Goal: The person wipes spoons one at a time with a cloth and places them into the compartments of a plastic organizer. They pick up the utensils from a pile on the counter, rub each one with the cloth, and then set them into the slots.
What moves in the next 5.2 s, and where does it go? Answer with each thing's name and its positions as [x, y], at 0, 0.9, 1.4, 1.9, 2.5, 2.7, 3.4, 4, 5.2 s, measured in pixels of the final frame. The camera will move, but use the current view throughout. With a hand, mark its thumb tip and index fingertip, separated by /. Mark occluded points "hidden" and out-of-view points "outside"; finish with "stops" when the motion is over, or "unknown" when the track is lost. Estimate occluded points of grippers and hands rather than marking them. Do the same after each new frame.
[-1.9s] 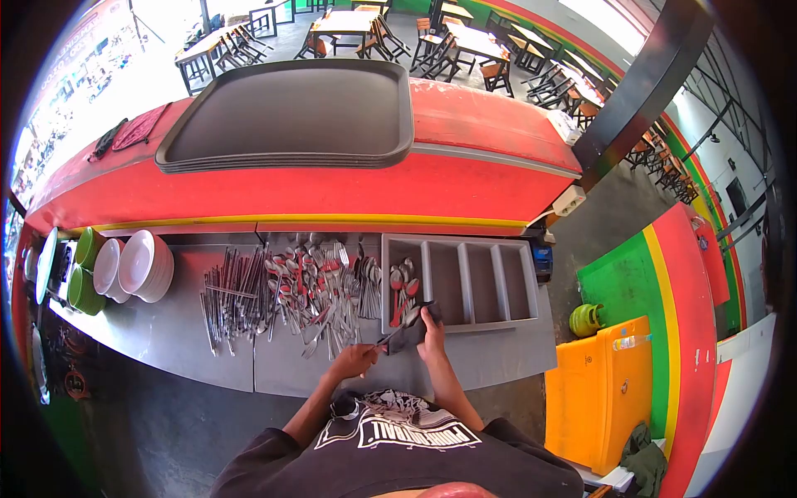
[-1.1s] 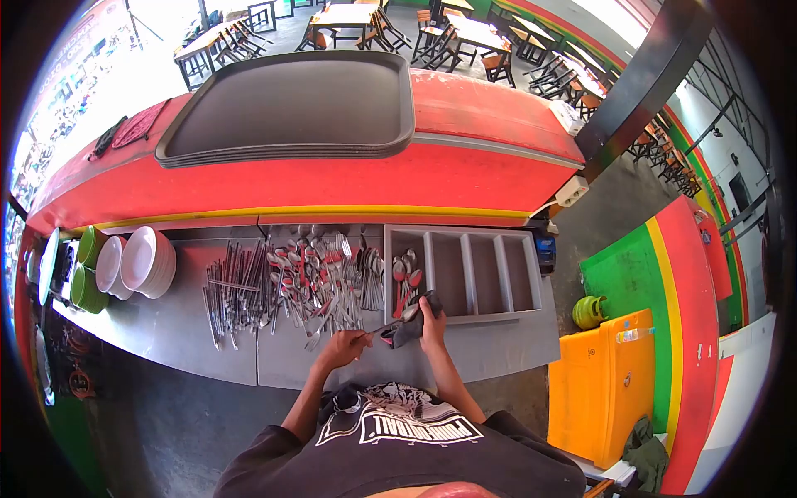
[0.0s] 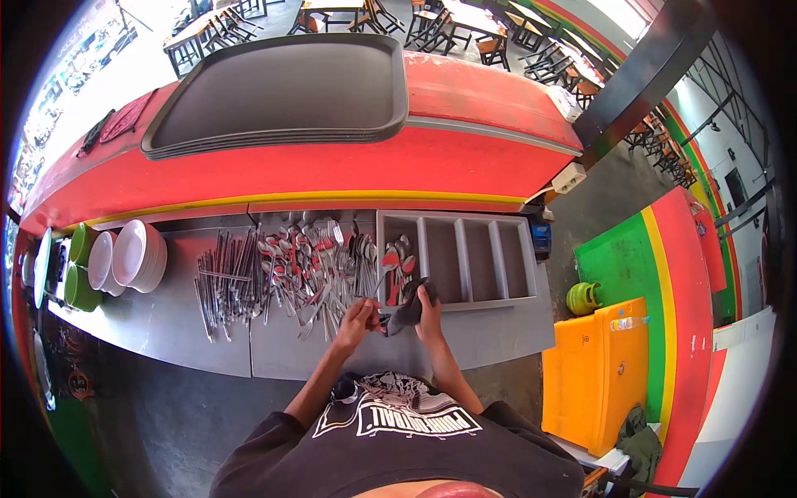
dark gray cloth: [406, 311] [416, 301] [416, 305] [400, 318] [394, 320] [395, 322] [399, 325] [383, 322] [436, 308]
metal spoon: [384, 278] [398, 269] [399, 269] [390, 271] [390, 271] hidden hidden hidden hidden
metal spoon: hidden hidden hidden hidden hidden hidden hidden [353, 297] [388, 313]
left hand: [368, 300]/[378, 308] [401, 307]/[404, 285] [398, 307]/[401, 281] [368, 326]/[367, 314] [372, 316]/[366, 309] [381, 313]/[369, 304] [372, 314]/[365, 314] [354, 317]/[356, 321] [369, 336]/[372, 338]
right hand: [421, 288]/[417, 288] [419, 294]/[416, 291] [419, 295]/[416, 292] [397, 312]/[399, 310] [394, 299]/[396, 297] [399, 297]/[399, 297] [418, 302]/[408, 302] [383, 324]/[388, 303] [443, 298]/[458, 292]

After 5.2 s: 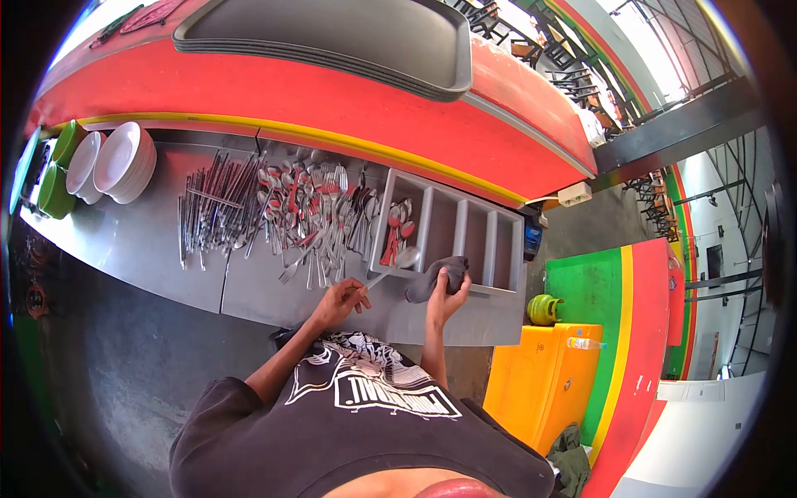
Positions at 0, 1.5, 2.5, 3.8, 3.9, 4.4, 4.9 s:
dark gray cloth: [435, 278] [411, 284] [384, 297] [369, 286] [374, 282] [428, 267] [370, 300]
metal spoon: [387, 271] [378, 257] [385, 277] [365, 288] [371, 287] [388, 280] [388, 265]
left hand: [364, 291]/[364, 294] [351, 276]/[354, 286] [364, 307]/[361, 311] [355, 298]/[354, 303] [357, 295]/[358, 300] [362, 300]/[360, 308] [364, 291]/[364, 306]
right hand: [445, 269]/[458, 268] [421, 268]/[429, 259] [384, 278]/[390, 271] [357, 284]/[369, 268] [362, 279]/[376, 264] [424, 255]/[440, 249] [375, 289]/[372, 274]

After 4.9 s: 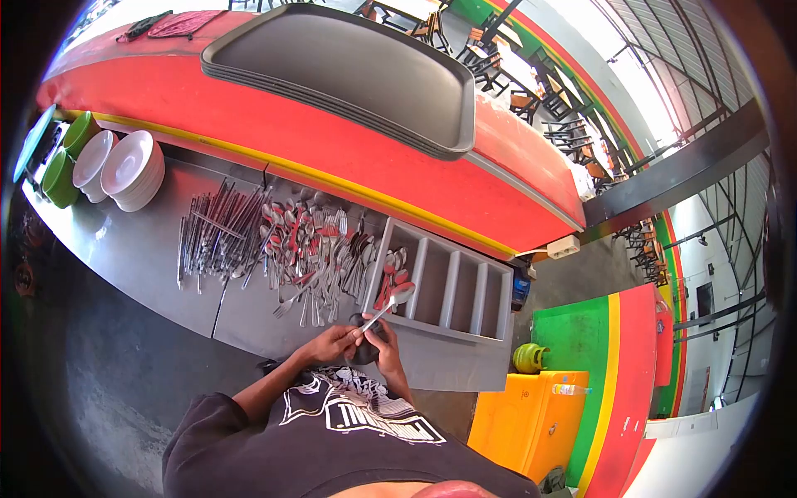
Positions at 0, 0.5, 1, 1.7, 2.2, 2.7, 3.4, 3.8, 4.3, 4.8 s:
dark gray cloth: [364, 341] [372, 344] [377, 348] [375, 346] [380, 346] [381, 341] [373, 341] [369, 342] [371, 342] [384, 343]
metal spoon: [382, 310] [384, 308] [390, 294] [393, 290] hidden hidden hidden hidden hidden hidden
left hand: [358, 332]/[357, 346] [362, 334]/[360, 348] [362, 341]/[355, 350] [359, 339]/[353, 345] [357, 336]/[354, 341] [353, 321]/[350, 325] [359, 305]/[349, 302] [352, 305]/[346, 305] [341, 315]/[343, 320] [345, 325]/[348, 331]
right hand: [369, 331]/[366, 317] [370, 322]/[369, 325] [378, 322]/[378, 325] [375, 321]/[376, 320] [389, 317]/[388, 321] [388, 313]/[386, 317] [387, 313]/[385, 315] [381, 310]/[384, 314] [378, 313]/[385, 308] [394, 316]/[392, 309]

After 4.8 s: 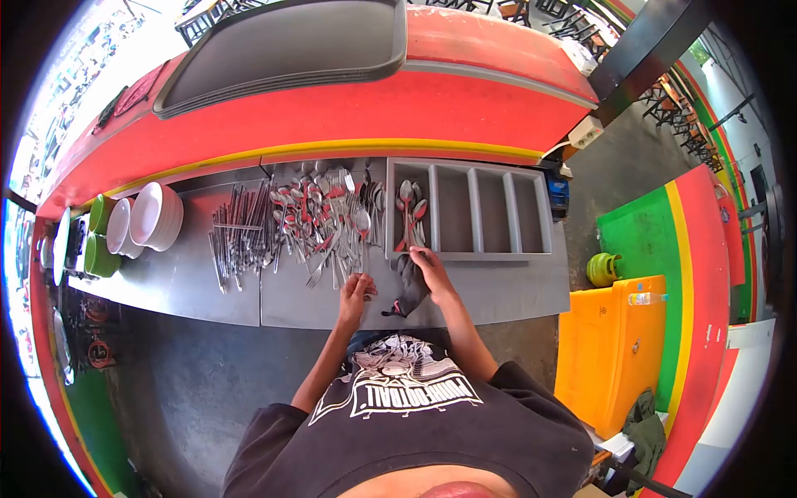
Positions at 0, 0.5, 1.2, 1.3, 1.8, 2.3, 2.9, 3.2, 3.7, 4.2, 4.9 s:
dark gray cloth: [410, 284] [416, 277] [441, 270] [443, 272] [454, 276] [493, 270] [458, 268] [469, 258] [488, 254] [467, 274] [478, 266]
metal spoon: [364, 242] [401, 243] [437, 253] [439, 254] [447, 263] [454, 282] [447, 262] [446, 274] [453, 243] [469, 232] [466, 254]
left hand: [364, 275]/[370, 282] [400, 290]/[401, 292] [422, 299]/[417, 306] [424, 299]/[420, 306] [433, 301]/[431, 303] [432, 315]/[431, 317] [429, 296]/[428, 299] [426, 303]/[425, 307] [433, 276]/[434, 284] [443, 263]/[439, 277] [435, 291]/[435, 290]
right hand: [412, 253]/[411, 247] [406, 275]/[414, 247] [438, 253]/[440, 247] [441, 253]/[442, 248] [453, 257]/[460, 250] [495, 253]/[507, 251] [445, 266]/[461, 246] [459, 256]/[475, 242] [491, 240]/[500, 233] [457, 268]/[456, 251] [481, 247]/[481, 242]

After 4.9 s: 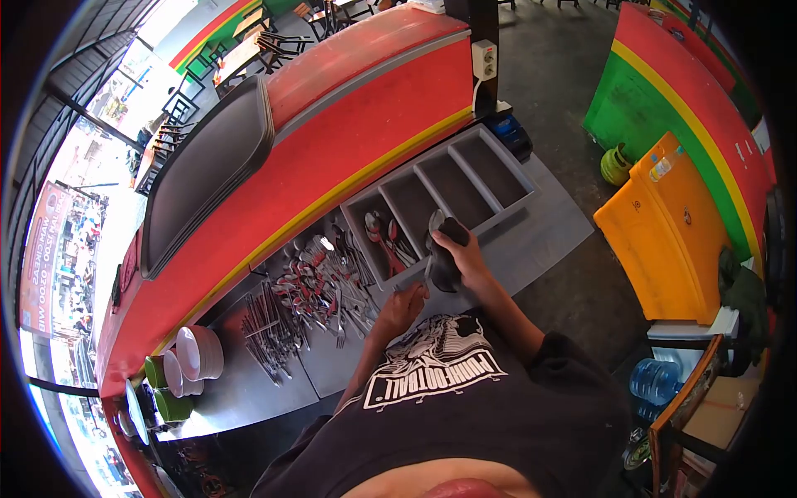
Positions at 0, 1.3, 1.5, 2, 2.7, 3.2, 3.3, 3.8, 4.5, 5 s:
dark gray cloth: [447, 253] [466, 231] [477, 228] [451, 256] [437, 270] [444, 267] [443, 267] [445, 275] [424, 289] [421, 314]
metal spoon: [431, 249] [444, 257] [439, 256] [424, 239] [419, 243] [383, 255] [385, 254] [387, 254] hidden hidden
left hand: [421, 298]/[422, 297] [429, 291]/[433, 301] [419, 294]/[423, 304] [411, 279]/[420, 290] [417, 285]/[423, 292] [391, 280]/[399, 282] [389, 274]/[398, 283] [399, 284]/[401, 294] [406, 296]/[387, 269] [384, 297]/[369, 283]
right hand: [436, 234]/[439, 229] [454, 221]/[467, 211] [469, 214]/[482, 207] [438, 247]/[435, 234] [415, 264]/[418, 259] [425, 253]/[429, 251] [425, 253]/[428, 252] [427, 257]/[431, 258] [407, 273]/[410, 273] [409, 294]/[413, 290]

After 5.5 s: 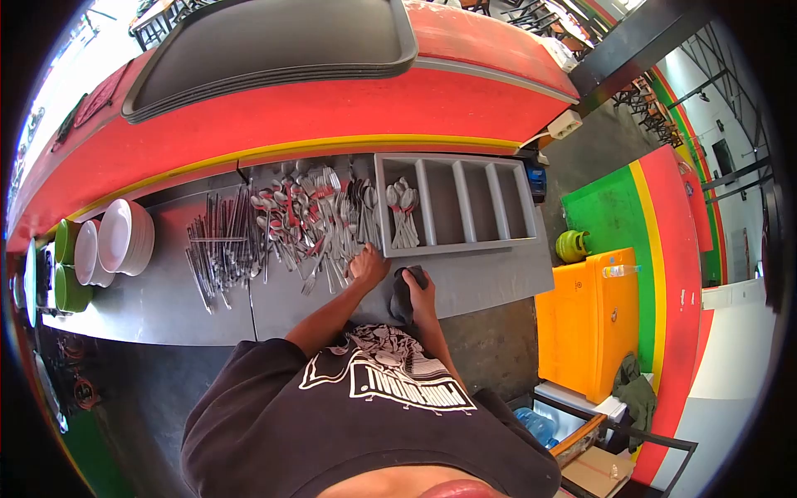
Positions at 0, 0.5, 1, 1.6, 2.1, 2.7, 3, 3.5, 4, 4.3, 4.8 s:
dark gray cloth: [405, 294] [398, 289] [389, 275] [399, 269] [430, 250] [388, 285] [401, 275] [438, 251] [394, 283] [392, 285] [424, 263]
metal spoon: hidden hidden [369, 251] [391, 274] [405, 268] [384, 253] [395, 258] [408, 265] [386, 281] [386, 283] [404, 266]
left hand: [388, 261]/[369, 251] [379, 261]/[368, 258] [363, 272]/[368, 273] [385, 296]/[386, 290] [388, 300]/[387, 296] [375, 292]/[375, 285] [385, 294]/[383, 289] [384, 297]/[385, 296] [373, 281]/[378, 288] [378, 290]/[384, 290] [386, 297]/[384, 304]
right hand: [406, 272]/[409, 268] [403, 266]/[405, 263] [388, 270]/[395, 253] [391, 261]/[396, 246] [434, 238]/[447, 228] [379, 284]/[384, 270] [395, 266]/[402, 254] [445, 241]/[454, 235] [392, 280]/[396, 267] [383, 285]/[389, 269] [421, 253]/[433, 245]

